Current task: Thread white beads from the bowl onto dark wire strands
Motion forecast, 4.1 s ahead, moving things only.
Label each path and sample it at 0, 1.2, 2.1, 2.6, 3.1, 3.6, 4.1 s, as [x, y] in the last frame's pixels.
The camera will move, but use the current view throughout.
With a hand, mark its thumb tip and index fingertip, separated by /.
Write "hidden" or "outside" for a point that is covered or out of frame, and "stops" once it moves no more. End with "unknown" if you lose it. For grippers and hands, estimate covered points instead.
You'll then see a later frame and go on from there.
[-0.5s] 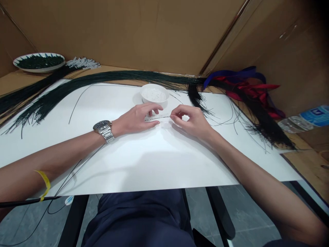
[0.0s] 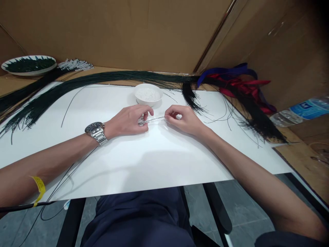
left hand: [144, 124]/[151, 117] [142, 123]/[150, 120] [147, 122]/[154, 119] [148, 122]/[154, 119] [154, 122]/[156, 117] stops
right hand: [169, 118]/[168, 121] [168, 118]/[166, 120] [168, 118]/[166, 120] [168, 118]/[166, 120] [166, 118]/[165, 121] [163, 121]/[161, 123] [161, 122]/[159, 124]

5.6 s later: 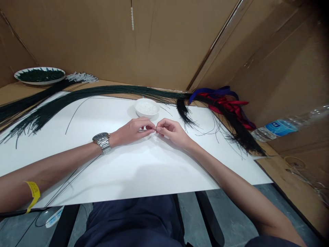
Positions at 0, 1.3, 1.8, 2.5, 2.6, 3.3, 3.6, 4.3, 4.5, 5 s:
dark wire strand with white beads: [147, 130] [144, 124] [143, 124] [143, 125] [143, 125] [144, 125] [144, 125] [150, 127] [150, 127] [148, 130]
left hand: [154, 131]/[155, 132] [152, 125]/[154, 124] [153, 124]/[154, 123] [153, 126]/[155, 126] [154, 126]/[155, 127] [154, 126]/[154, 126] [153, 126]/[154, 127] [155, 129]/[154, 129] [156, 129]/[155, 129] [142, 129]/[143, 129]
right hand: [157, 129]/[157, 130] [155, 123]/[152, 123] [157, 124]/[153, 124] [157, 127]/[154, 128] [157, 126]/[153, 128] [157, 126]/[154, 126] [157, 126]/[155, 127] [158, 127]/[155, 128] [158, 126]/[157, 128] [163, 119]/[161, 120]

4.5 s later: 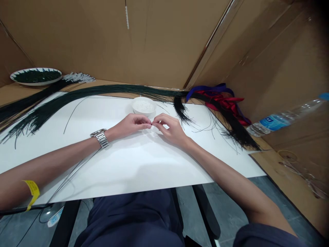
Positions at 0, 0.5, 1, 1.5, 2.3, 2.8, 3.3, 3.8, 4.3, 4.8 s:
dark wire strand with white beads: [147, 125] [145, 128] [146, 124] [143, 130] [142, 132] [143, 135] [144, 130] [145, 131] [146, 132] [146, 133]
left hand: [153, 127]/[152, 127] [139, 127]/[140, 127] [139, 131]/[137, 136] [135, 128]/[134, 133] [141, 131]/[139, 135] [139, 137]/[139, 140] [136, 130]/[136, 136] [136, 131]/[136, 137] [136, 132]/[137, 140] [136, 133]/[137, 140]
right hand: [155, 124]/[153, 126] [159, 117]/[158, 118] [162, 114]/[162, 116] [153, 132]/[148, 117] [148, 133]/[147, 134] [149, 136]/[145, 136] [156, 134]/[152, 134] [158, 131]/[153, 133] [158, 134]/[153, 136] [160, 134]/[155, 135]

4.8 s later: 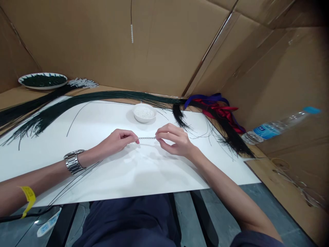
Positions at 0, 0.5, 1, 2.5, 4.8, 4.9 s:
dark wire strand with white beads: [147, 138] [147, 132] [148, 133] [146, 137] [131, 131] [132, 136]
left hand: [137, 138]/[138, 145] [136, 133]/[137, 137] [134, 135]/[137, 136] [138, 139]/[137, 140] [130, 135]/[124, 139] [131, 135]/[126, 140]
right hand: [160, 139]/[155, 140] [161, 134]/[157, 135] [161, 134]/[158, 137] [156, 146]/[151, 139] unknown

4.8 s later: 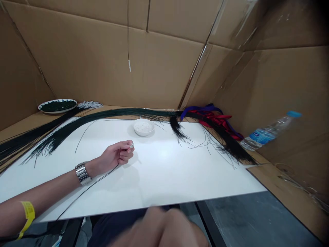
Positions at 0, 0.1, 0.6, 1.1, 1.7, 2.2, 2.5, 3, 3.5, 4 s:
dark wire strand with white beads: [132, 145] [133, 149] [139, 155] [141, 150] [142, 149] [140, 146] [127, 135] [110, 152] [111, 157] [112, 157]
left hand: [131, 148]/[126, 152] [132, 148]/[128, 153] [135, 152]/[131, 158] [132, 146]/[130, 153] [132, 145]/[131, 152] [132, 146]/[132, 154] [115, 138]/[118, 145] [97, 154]/[102, 158] [100, 157]/[104, 160] [99, 158]/[105, 160]

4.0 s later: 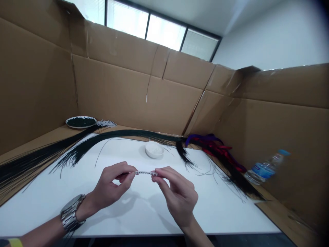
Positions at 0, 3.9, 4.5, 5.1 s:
dark wire strand with white beads: [145, 172] [106, 125] [95, 132] [81, 141]
right hand: [156, 180]/[156, 170] [109, 120]/[107, 119] unknown

